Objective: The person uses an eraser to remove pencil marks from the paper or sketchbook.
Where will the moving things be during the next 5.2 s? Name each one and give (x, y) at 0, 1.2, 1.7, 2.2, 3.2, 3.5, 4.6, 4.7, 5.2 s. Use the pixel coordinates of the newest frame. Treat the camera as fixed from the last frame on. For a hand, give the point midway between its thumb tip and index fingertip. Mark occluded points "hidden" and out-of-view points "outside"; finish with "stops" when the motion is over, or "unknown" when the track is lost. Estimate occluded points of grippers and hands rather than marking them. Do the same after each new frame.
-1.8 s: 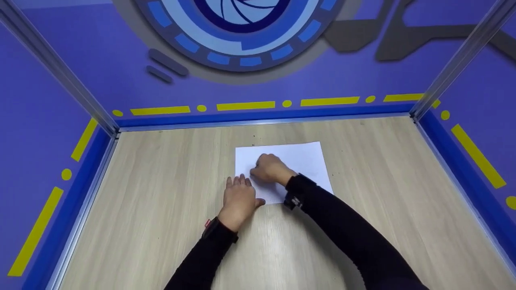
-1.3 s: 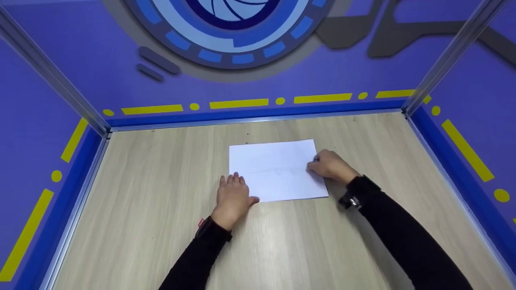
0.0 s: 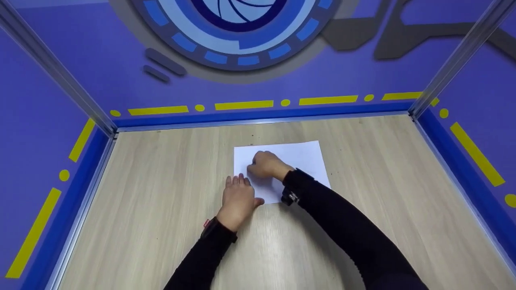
small dark eraser: (254, 163) (325, 161) (305, 158) (259, 156) (318, 152) (318, 153) (251, 168) (255, 167) (301, 165)
right hand: (258, 173) (327, 170) (305, 168) (264, 164) (319, 163) (317, 164) (257, 179) (260, 178) (301, 176)

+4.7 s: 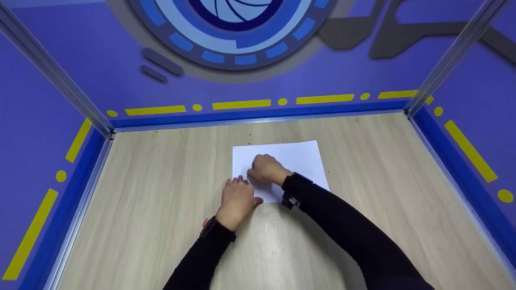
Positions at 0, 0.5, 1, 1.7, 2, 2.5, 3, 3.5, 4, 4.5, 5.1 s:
small dark eraser: (253, 166) (298, 164) (320, 165) (271, 165) (266, 164) (312, 161) (325, 163) (307, 163) (259, 166) (279, 165) (324, 165)
right hand: (258, 177) (299, 174) (320, 175) (276, 174) (271, 176) (314, 170) (328, 171) (307, 171) (263, 176) (281, 175) (327, 174)

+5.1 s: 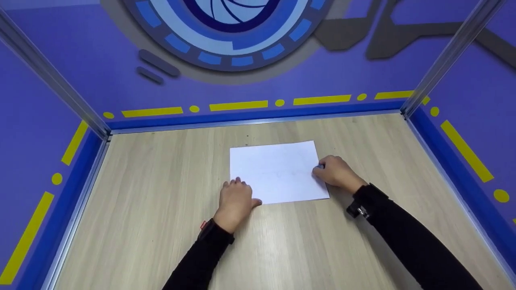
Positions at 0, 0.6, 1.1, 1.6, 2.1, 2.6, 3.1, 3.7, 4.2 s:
small dark eraser: (321, 166) (303, 166) (250, 170) (291, 167) (308, 168) (298, 167) (253, 168) (252, 167) (252, 174)
left hand: (256, 200) (255, 202) (256, 200) (255, 201) (252, 199) (247, 190) stops
right hand: (324, 175) (305, 173) (257, 177) (294, 175) (308, 174) (300, 173) (255, 178) (255, 178) (256, 185)

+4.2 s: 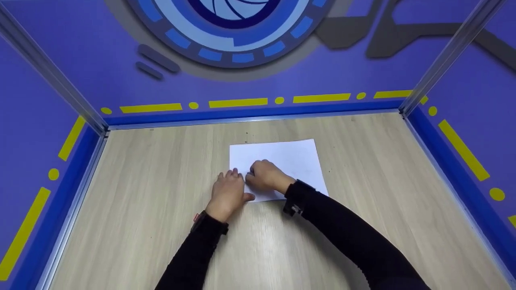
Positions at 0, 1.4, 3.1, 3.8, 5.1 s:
small dark eraser: (252, 172) (264, 173) hidden (300, 165) (262, 164)
right hand: (256, 183) (269, 182) unknown

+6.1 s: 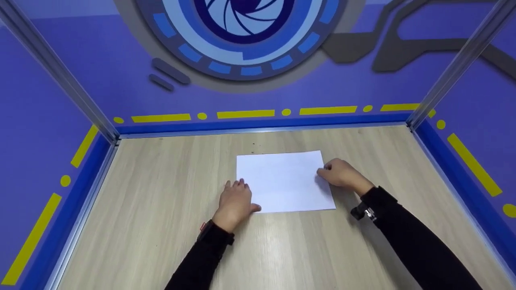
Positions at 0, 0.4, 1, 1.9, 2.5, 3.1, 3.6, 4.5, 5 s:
small dark eraser: (327, 168) (314, 168) (265, 178) (324, 175) (319, 161) (262, 176) (257, 177) (320, 176) (281, 178)
right hand: (326, 177) (314, 178) (268, 189) (326, 185) (316, 172) (264, 187) (261, 190) (323, 186) (283, 188)

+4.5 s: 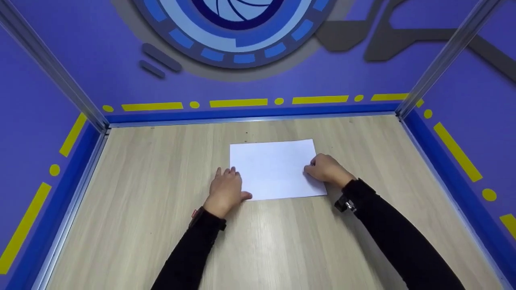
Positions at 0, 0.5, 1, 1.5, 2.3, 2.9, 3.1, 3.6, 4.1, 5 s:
white sheet of paper: (276, 169) (276, 169) (276, 169) (276, 169) (276, 169) (276, 169) (276, 169) (276, 169) (268, 151) (269, 156)
small dark eraser: (312, 164) (274, 166) (248, 172) (252, 160) (249, 164) (248, 174) (249, 167) (249, 174) (249, 170) (248, 161)
right hand: (315, 173) (277, 176) (250, 180) (255, 166) (252, 172) (250, 181) (252, 174) (251, 181) (250, 177) (252, 168)

